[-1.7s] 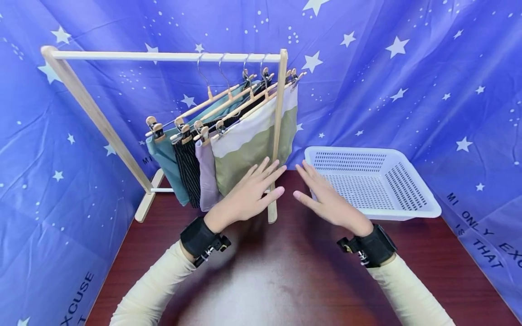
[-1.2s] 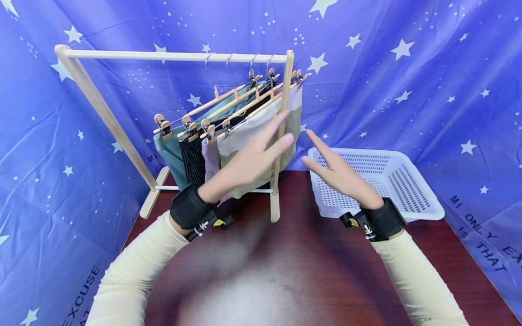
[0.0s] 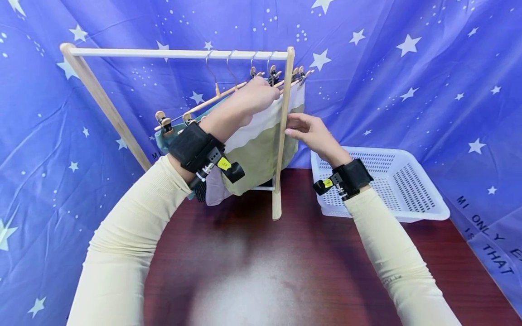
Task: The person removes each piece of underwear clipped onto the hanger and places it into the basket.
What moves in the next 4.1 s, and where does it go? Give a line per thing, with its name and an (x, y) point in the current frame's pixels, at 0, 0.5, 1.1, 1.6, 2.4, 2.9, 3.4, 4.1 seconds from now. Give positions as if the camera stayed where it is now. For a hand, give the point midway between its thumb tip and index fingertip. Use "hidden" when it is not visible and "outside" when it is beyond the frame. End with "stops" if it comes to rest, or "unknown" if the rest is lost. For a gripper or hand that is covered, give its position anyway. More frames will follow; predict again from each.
olive green underwear with white waistband: (257, 148) (258, 148) (258, 148) (258, 146) (255, 145) (248, 144) (241, 150) (227, 154)
wooden clip hanger: (263, 102) (265, 102) (265, 102) (264, 101) (262, 93) (255, 86) (239, 95) (225, 105)
left hand: (284, 94) (283, 102) (275, 100) (272, 98) (270, 87) (264, 81) (245, 90) (240, 103)

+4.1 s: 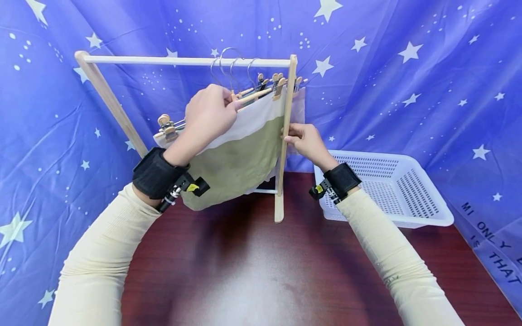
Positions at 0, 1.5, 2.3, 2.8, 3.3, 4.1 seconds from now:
olive green underwear with white waistband: (231, 156) (244, 197) (254, 206) (259, 204) (267, 207) (269, 214)
wooden clip hanger: (229, 108) (244, 163) (254, 175) (261, 173) (270, 172) (270, 181)
left hand: (244, 106) (257, 165) (267, 179) (274, 176) (285, 175) (285, 184)
right hand: (290, 134) (290, 134) (290, 135) (302, 124) (317, 148) (326, 177)

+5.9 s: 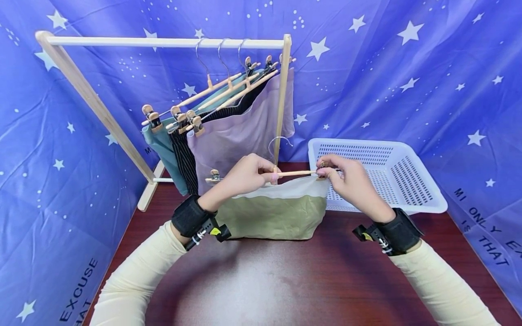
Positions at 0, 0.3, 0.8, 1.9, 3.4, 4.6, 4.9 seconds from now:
olive green underwear with white waistband: (269, 210) (269, 210) (255, 222) (252, 231) (248, 240) stops
wooden clip hanger: (269, 176) (272, 176) (273, 176) (275, 188) (287, 180) stops
left hand: (284, 179) (287, 180) (286, 181) (289, 193) (297, 180) stops
right hand: (326, 168) (327, 167) (329, 169) (326, 165) (272, 215) (269, 229) (269, 230)

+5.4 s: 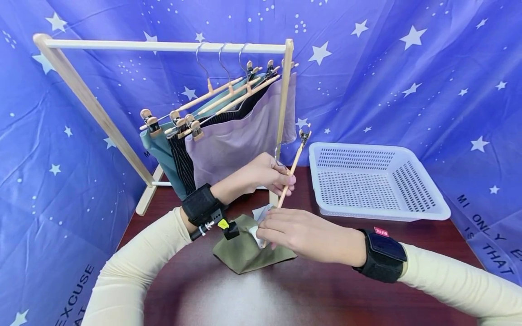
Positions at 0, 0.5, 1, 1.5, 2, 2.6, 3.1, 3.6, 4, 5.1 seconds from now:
olive green underwear with white waistband: (250, 247) (250, 247) (249, 247) (249, 248) (250, 248) (254, 253) (261, 254) stops
wooden clip hanger: (286, 187) (287, 186) (286, 186) (286, 187) (287, 187) (291, 185) (296, 177) (294, 179) (290, 180) (274, 183)
left hand: (302, 183) (303, 183) (302, 184) (302, 185) (303, 184) (308, 181) (313, 175) (311, 176) (306, 178) (289, 180)
right hand: (271, 238) (272, 235) (270, 236) (269, 237) (270, 238) (275, 236) (284, 228) (279, 232) (268, 236) (292, 213)

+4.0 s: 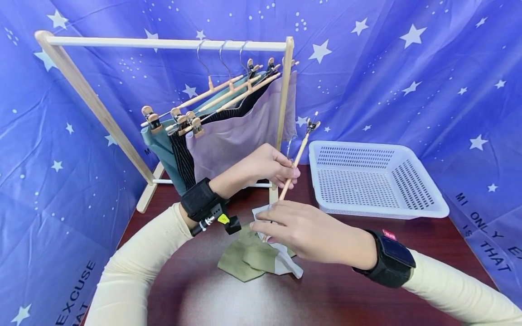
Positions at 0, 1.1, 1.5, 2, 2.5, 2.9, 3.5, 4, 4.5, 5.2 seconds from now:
olive green underwear with white waistband: (259, 252) (259, 252) (259, 252) (259, 248) (260, 250) (263, 255) (272, 252) (288, 237) (338, 176) (396, 138)
wooden clip hanger: (290, 177) (274, 180) (268, 183) (264, 185) (263, 186) (266, 187) stops
left hand: (306, 176) (289, 178) (282, 179) (276, 184) (276, 186) (278, 188) stops
right hand: (268, 232) (291, 210) (278, 228) (272, 250) (270, 254) (275, 257) (285, 243) (306, 223) (364, 170) (417, 125)

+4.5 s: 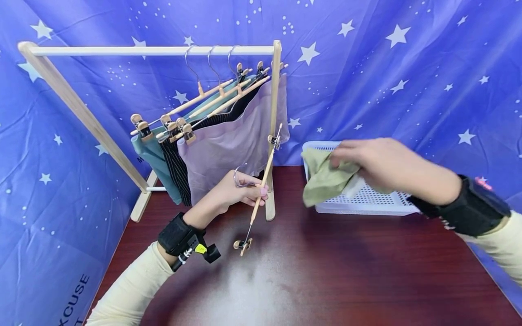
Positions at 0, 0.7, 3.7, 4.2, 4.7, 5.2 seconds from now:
olive green underwear with white waistband: (330, 176) (386, 136) hidden hidden (368, 189) (368, 189)
wooden clip hanger: (261, 191) (261, 192) (263, 192) (264, 191) (263, 185) (261, 175)
left hand: (275, 191) (275, 193) (276, 192) (277, 192) (277, 187) (275, 174)
right hand: (356, 168) (406, 122) unknown

